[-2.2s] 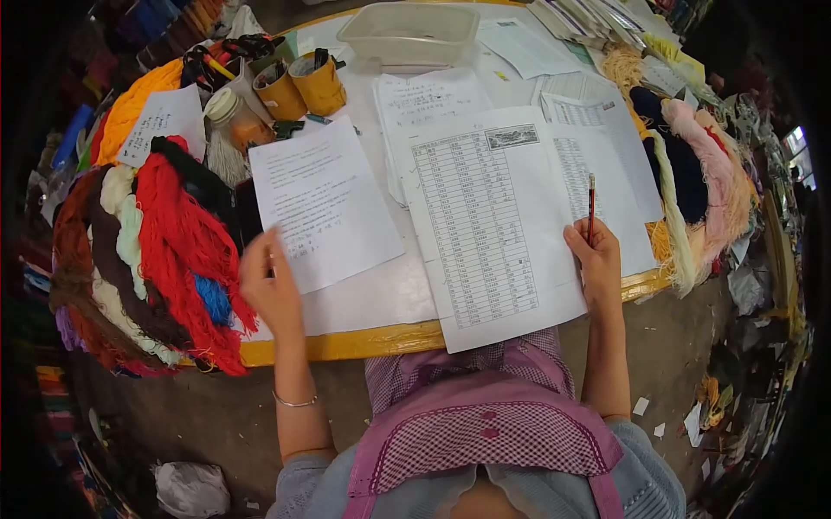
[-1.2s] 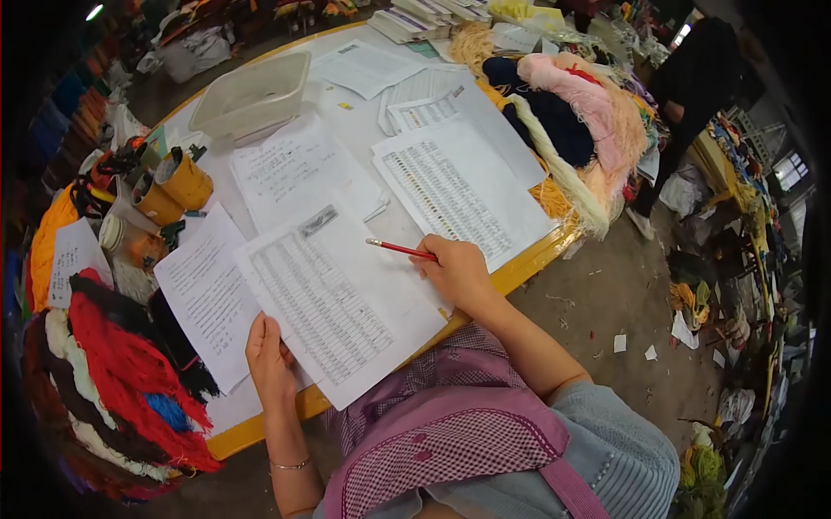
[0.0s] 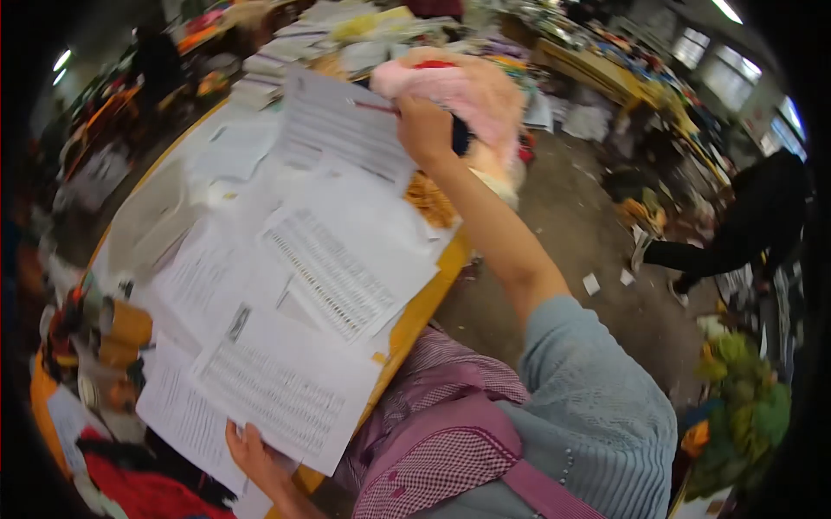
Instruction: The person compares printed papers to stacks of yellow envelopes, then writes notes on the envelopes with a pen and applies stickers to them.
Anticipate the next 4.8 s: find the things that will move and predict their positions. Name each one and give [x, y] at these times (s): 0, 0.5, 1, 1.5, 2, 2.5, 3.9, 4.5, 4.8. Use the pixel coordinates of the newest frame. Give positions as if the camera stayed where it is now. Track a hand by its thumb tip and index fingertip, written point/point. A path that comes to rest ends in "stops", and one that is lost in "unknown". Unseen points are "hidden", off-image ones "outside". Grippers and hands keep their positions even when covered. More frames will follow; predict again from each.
red pencil: [379, 108] [417, 145] [365, 319] [394, 382] [386, 379] [386, 386] [386, 380] [361, 231] [365, 259]
black-and-white table sheet: [286, 387] [273, 396] [245, 427] stops
stapled color chart sheets: [344, 130] [313, 210] [304, 358] [309, 357] [303, 351] [304, 356] [308, 361] [297, 362] [296, 364]
left hand: [249, 425]/[233, 409] [235, 436]/[216, 424] [341, 432]/[305, 412] [359, 429]/[328, 407] [340, 419]/[331, 416] [341, 424]/[333, 420] [348, 437]/[330, 417] [252, 446]/[237, 429] [241, 450]/[228, 437]
right hand: [399, 110]/[403, 110] [395, 190]/[403, 193] [375, 331]/[371, 304] [409, 370]/[378, 354] [406, 371]/[384, 356] [399, 359]/[390, 361] [401, 372]/[381, 362] [361, 243]/[349, 236] [365, 259]/[349, 252]

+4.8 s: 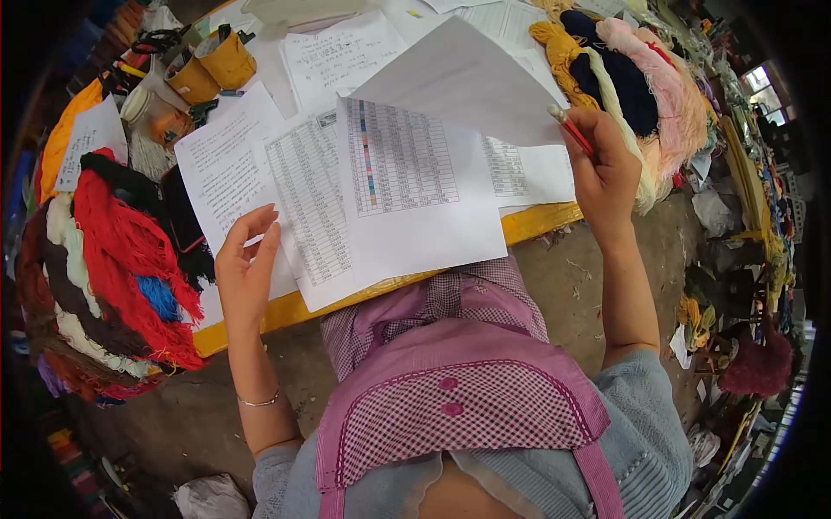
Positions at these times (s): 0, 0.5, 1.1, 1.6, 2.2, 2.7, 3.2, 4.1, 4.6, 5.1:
red pencil: [574, 132] [448, 239] [464, 259] [551, 197] [410, 307] [413, 226] [416, 152] [415, 141] [440, 132] [541, 111]
black-and-white table sheet: [312, 208] [312, 208] [317, 210] [338, 209] [324, 228] [362, 168] hidden hidden hidden hidden
stapled color chart sheets: [422, 175] [408, 170] [407, 161] [496, 67] [339, 160] [293, 233] [316, 166] [210, 160] [193, 51] [234, 45]
table sheet with dark color swatches: [526, 171] [526, 171] [526, 171] [526, 171] [526, 171] [526, 171] [526, 171] [526, 171] [526, 171] [504, 117]
left hand: [274, 231]/[269, 211] [267, 229]/[262, 212] [293, 230]/[263, 204] [290, 233]/[265, 209] [256, 211]/[273, 210] [214, 209]/[250, 185] [268, 215]/[252, 196] [189, 203]/[186, 192] [154, 78]/[146, 70] [188, 53]/[183, 45]
right hand: [570, 133]/[569, 114] [471, 257]/[466, 213] [496, 247]/[488, 236] [527, 154]/[528, 142] [430, 273]/[427, 261] [404, 306]/[393, 300] [416, 175]/[429, 143] [414, 158]/[411, 150] [439, 148]/[434, 151] [534, 130]/[560, 128]

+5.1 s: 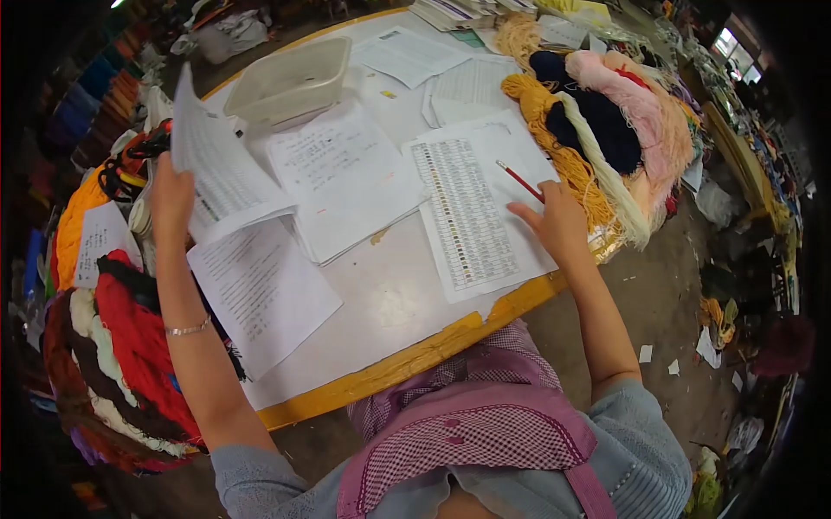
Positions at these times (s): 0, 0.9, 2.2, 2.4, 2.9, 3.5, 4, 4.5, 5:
red pencil: [522, 183] [554, 157] [600, 186] [623, 197] [676, 225] [677, 237] [669, 235] [658, 225] [529, 182]
stapled color chart sheets: [221, 169] [261, 271] [290, 294] stops
table sheet with dark color swatches: [483, 210] [506, 197] [534, 201] [553, 202] [611, 215] [616, 234] [610, 235] [581, 225] hidden
color chart sheet with orange picture: hidden hidden [450, 166] [450, 166] [450, 166] [450, 166] [517, 284] [403, 255] hidden
printed form with teal picture: [409, 54] [409, 54] [409, 54] [409, 54] [414, 43] [549, 165] [543, 187] [389, 126] [367, 128]
left hand: [181, 173]/[174, 161] [220, 312]/[212, 292] [427, 75]/[416, 71] [444, 69]/[437, 73] [409, 76]/[398, 72] [517, 232]/[525, 222] [526, 198]/[510, 192] [332, 166]/[331, 153] [313, 207]/[295, 181]
right hand: [518, 205]/[543, 195] [551, 182]/[564, 172] [583, 198]/[578, 200] [606, 201]/[603, 204] [654, 227]/[646, 229] [658, 244]/[650, 245] [650, 245]/[647, 253] [637, 236]/[630, 236] [503, 194]/[494, 202]

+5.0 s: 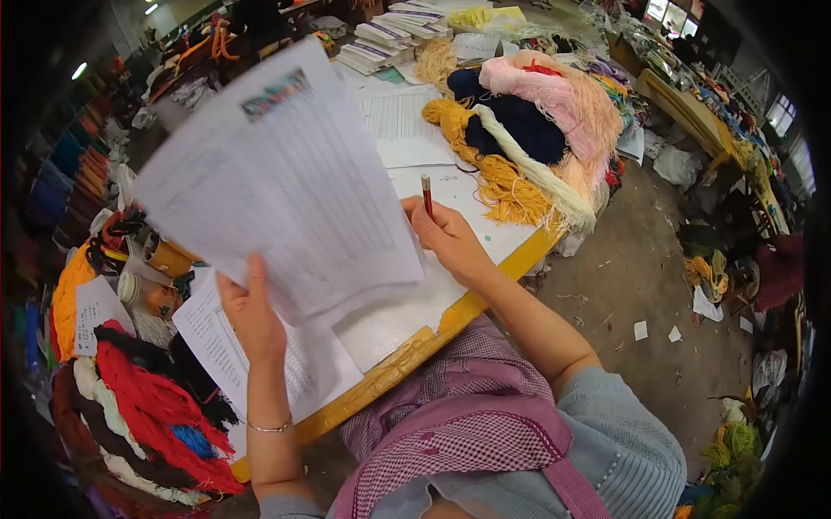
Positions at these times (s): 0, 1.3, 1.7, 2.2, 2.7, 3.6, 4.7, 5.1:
red pencil: [427, 200] [395, 175] [401, 208] [400, 204] [401, 277] [438, 176] [443, 178] [500, 149]
text sheet with handwritten notes: [214, 331] [214, 331] [214, 331] [214, 331] [207, 336] [363, 243] [410, 225] [405, 189]
printed form with teal picture: [286, 188] [224, 200] [344, 105] [332, 119] stops
stack of printed papers: [405, 126] [383, 133] [390, 151] [383, 156] [389, 205] [467, 232] [448, 233] [399, 169]
left hand: [254, 260]/[239, 242] [206, 264]/[202, 252] [333, 137]/[329, 132] [301, 198]/[307, 193] [222, 365]/[209, 367] [306, 266]/[309, 267] [383, 252]/[367, 242] [354, 186]/[329, 165]
right hand: [404, 216]/[402, 225] [406, 172]/[398, 166] [416, 184]/[409, 181] [416, 183]/[405, 179] [423, 253]/[413, 250] [438, 205]/[458, 188] [445, 211]/[453, 197] [467, 173]/[464, 156]

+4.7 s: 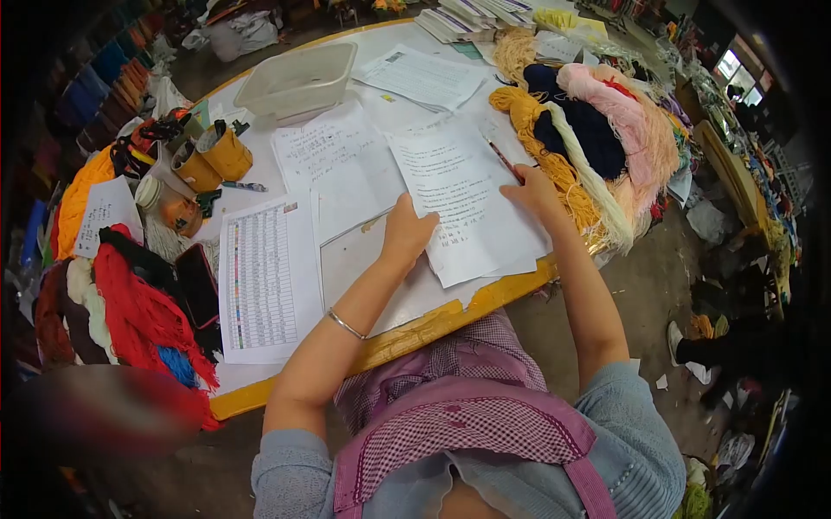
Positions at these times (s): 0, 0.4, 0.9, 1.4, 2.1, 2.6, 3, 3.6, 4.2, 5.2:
red pencil: [505, 161] [578, 148] [571, 175] [564, 196] [549, 153] [533, 135] [506, 141] [490, 184] hidden [484, 274]
text sheet with handwritten notes: [461, 197] [476, 159] [467, 184] [511, 231] [449, 161] [418, 153] [409, 180] [332, 144] [394, 186] hidden
stack of printed papers: [500, 214] [482, 138] [473, 164] [504, 231] [454, 151] [425, 144] [416, 162] [339, 134] [396, 169] [410, 220]
left hand: [433, 216]/[417, 201] [440, 138]/[414, 110] [418, 160]/[407, 129] [441, 215]/[443, 223] [425, 155]/[389, 93] [360, 120]/[345, 90] [351, 144]/[348, 131] [263, 160]/[257, 137] [281, 197]/[260, 164] [330, 215]/[359, 205]
right hand: [500, 193]/[509, 182] [541, 161]/[542, 145] [528, 176]/[529, 163] [555, 219]/[553, 208] [508, 160]/[515, 156] [485, 146]/[482, 135] [466, 159]/[478, 124] [448, 216]/[450, 192] [500, 209]/[503, 194] [495, 234]/[467, 222]

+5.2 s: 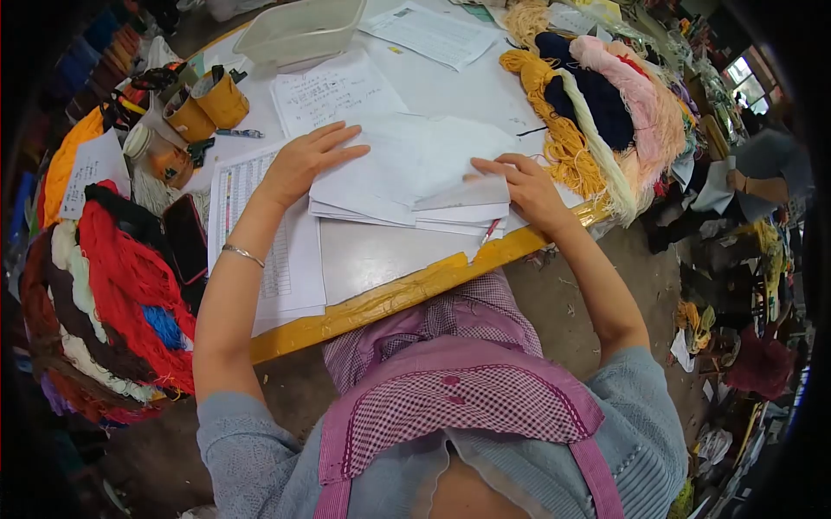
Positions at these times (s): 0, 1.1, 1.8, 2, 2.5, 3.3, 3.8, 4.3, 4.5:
red pencil: [492, 228] [438, 81] [429, 93] stops
gray-handled scissors: hidden hidden hidden hidden hidden outside outside [253, 108] [241, 111]
peach yarn skein: [526, 21] [526, 21] [526, 21] [526, 21] [518, 13] [500, 13] stops
left hand: [332, 159]/[364, 149] [440, 222]/[450, 190] [439, 220]/[448, 186] unknown
right hand: [503, 189]/[476, 173] [452, 102]/[450, 93] [542, 53]/[548, 54] [513, 56]/[526, 51] [503, 44]/[498, 42] [562, 22]/[562, 12] outside [297, 113]/[273, 121] [273, 118]/[254, 126]

